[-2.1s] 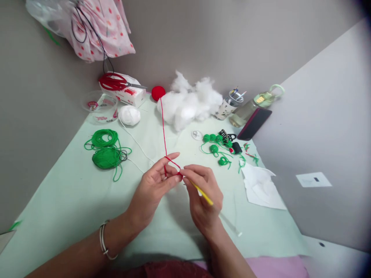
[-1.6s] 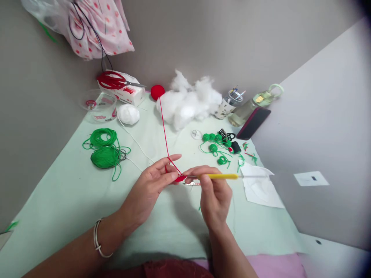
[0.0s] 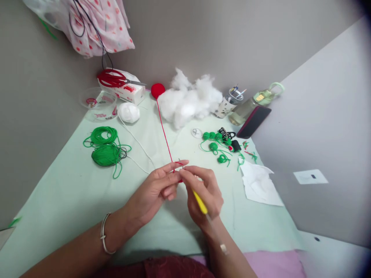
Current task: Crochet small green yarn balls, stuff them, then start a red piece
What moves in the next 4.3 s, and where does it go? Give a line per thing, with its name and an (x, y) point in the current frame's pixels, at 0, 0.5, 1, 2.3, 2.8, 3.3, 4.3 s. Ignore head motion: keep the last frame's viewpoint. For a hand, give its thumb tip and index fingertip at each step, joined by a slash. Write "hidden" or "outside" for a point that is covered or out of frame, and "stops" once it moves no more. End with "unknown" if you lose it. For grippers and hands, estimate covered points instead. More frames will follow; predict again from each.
yellow-handled crochet hook: (201, 204) (217, 177) (223, 177) (218, 189) (217, 197) (216, 183) (210, 183)
left hand: (185, 170)/(188, 161) (187, 173)/(186, 159) (181, 169)/(182, 158) (182, 173)/(182, 158) (183, 170)/(184, 156) (185, 173)/(187, 156) (187, 172)/(181, 151)
right hand: (190, 180)/(182, 172) (196, 171)/(188, 169) (203, 172)/(193, 171) (194, 179)/(186, 177) (193, 180)/(186, 175) (194, 176)/(187, 174) (190, 176)/(183, 172)

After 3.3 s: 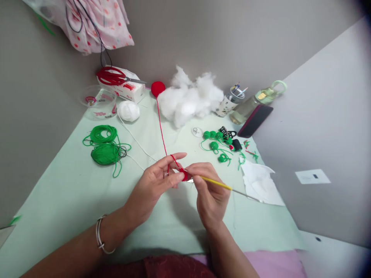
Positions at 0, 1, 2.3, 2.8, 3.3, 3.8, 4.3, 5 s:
yellow-handled crochet hook: (216, 183) (210, 183) (201, 183) (202, 192) (195, 181) (195, 171) (197, 167) (185, 185)
small red crochet piece: (184, 175) (184, 178) (180, 177) (183, 180) (176, 178) (175, 168) (180, 170) (177, 168)
left hand: (185, 172)/(186, 155) (186, 172)/(181, 150) (184, 170)/(180, 172) (186, 173)/(182, 175) (178, 175)/(174, 176) (182, 169)/(177, 161) (183, 169)/(180, 153) (174, 167)/(171, 168)
right hand: (194, 175)/(187, 174) (190, 176)/(183, 172) (187, 173)/(188, 184) (202, 167)/(197, 181) (190, 170)/(188, 184) (181, 171)/(183, 168) (183, 165)/(183, 166) (179, 170)/(171, 164)

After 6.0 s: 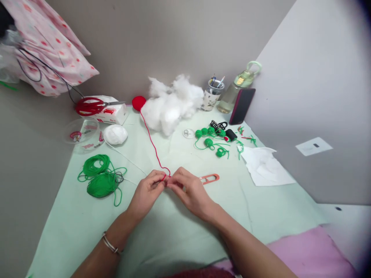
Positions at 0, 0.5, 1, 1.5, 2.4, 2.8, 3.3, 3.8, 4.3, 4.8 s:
right hand: (169, 183)/(167, 187) (170, 183)/(167, 185) (165, 191)/(167, 185) (169, 184)/(169, 184) (172, 180)/(171, 182) (172, 180)/(169, 182) (172, 180)/(169, 184) (171, 182)/(170, 183) (171, 182)/(170, 185) (174, 181)/(173, 183)

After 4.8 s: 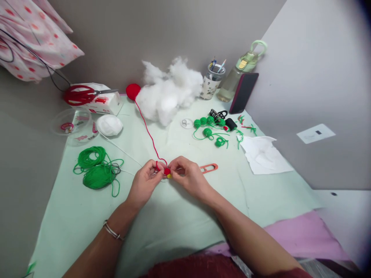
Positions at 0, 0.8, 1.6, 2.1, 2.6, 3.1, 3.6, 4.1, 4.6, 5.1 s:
yellow-handled crochet hook: (170, 176) (170, 177) (178, 177) (177, 179) (169, 181) (173, 186) (172, 185) (170, 185) (170, 186) (186, 183)
small red crochet piece: (167, 171) (168, 172) (167, 173) (166, 173) (164, 173) (162, 170) (161, 171) (161, 171) (159, 169) (161, 173)
orange thread snips: (206, 168) (206, 168) (206, 168) (206, 168) (206, 168) (198, 172) (185, 166) (176, 167) (182, 148) (189, 151)
left hand: (166, 169)/(162, 171) (168, 171)/(164, 173) (167, 171)/(164, 170) (169, 170)/(163, 170) (167, 170)/(158, 166) (164, 167)/(158, 164) (163, 168)/(158, 165) (163, 168)/(158, 165) (159, 166)/(155, 165) (158, 167)/(162, 166)
right hand: (172, 172)/(171, 173) (173, 173)/(173, 175) (172, 175)/(172, 176) (172, 175)/(171, 178) (176, 173)/(175, 176) (213, 172)/(197, 167) (187, 171)/(185, 171) (175, 169)/(175, 175) (179, 170)/(168, 159) (164, 179)/(156, 175)

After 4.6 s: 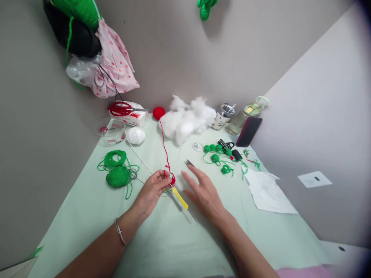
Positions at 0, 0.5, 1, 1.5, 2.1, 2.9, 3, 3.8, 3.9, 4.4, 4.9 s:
yellow-handled crochet hook: (180, 198) (198, 196) (281, 178) (269, 185) (247, 188) (219, 191) (231, 191) (267, 193) (279, 193) (268, 192) (271, 194)
small red crochet piece: (173, 181) (178, 183) (279, 176) (254, 178) (269, 179) (209, 209) (224, 211) (270, 216) (285, 224) (271, 215) (274, 220)
white yarn strand: (141, 160) (141, 160) (141, 160) (164, 155) (205, 201) (178, 187) (177, 191) (150, 145) (119, 131) (163, 139) (145, 197)
left hand: (174, 178)/(169, 177) (176, 177)/(178, 177) (147, 167)/(144, 174) (165, 168)/(168, 167) (208, 222)/(204, 223) (181, 181)/(179, 185) (182, 191)/(179, 196) (153, 143)/(153, 145) (119, 128)/(118, 133) (166, 146)/(165, 138) (140, 201)/(138, 203)
right hand: (188, 186)/(181, 173) (180, 188)/(173, 184) (283, 172)/(284, 171) (259, 173)/(259, 170) (270, 173)/(270, 172) (198, 199)/(197, 198) (214, 204)/(211, 203) (277, 213)/(264, 213) (298, 227)/(282, 219) (281, 211)/(264, 209) (282, 221)/(270, 215)

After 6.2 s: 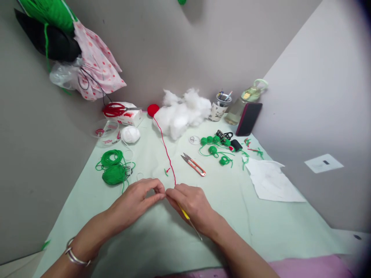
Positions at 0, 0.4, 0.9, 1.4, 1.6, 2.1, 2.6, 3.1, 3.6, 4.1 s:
yellow-handled crochet hook: (185, 214) (202, 186) (208, 181) (200, 186) (204, 184) (202, 183) (198, 188) (196, 187) (198, 212) (205, 191)
small red crochet piece: hidden (188, 197) (196, 198) (187, 203) (190, 197) (181, 187) (178, 184) (176, 184) (183, 183) (180, 188)
white yarn strand: (164, 193) (174, 188) (174, 176) (172, 183) (175, 172) (170, 171) (170, 173) (170, 173) stops
left hand: (163, 193)/(162, 198) (170, 188)/(170, 177) (167, 171)/(164, 162) (159, 161)/(171, 185) (175, 175)/(183, 172) (175, 173)/(175, 165) (175, 174)/(174, 163) (176, 176)/(174, 166) (181, 184)/(180, 166) (180, 181)/(179, 165)
right hand: (171, 195)/(168, 201) (176, 183)/(178, 189) (181, 183)/(184, 187) (173, 192)/(175, 194) (176, 185)/(179, 189) (179, 186)/(181, 184) (176, 184)/(178, 185) (177, 182)/(175, 181) (185, 191)/(176, 181) (184, 185)/(177, 181)

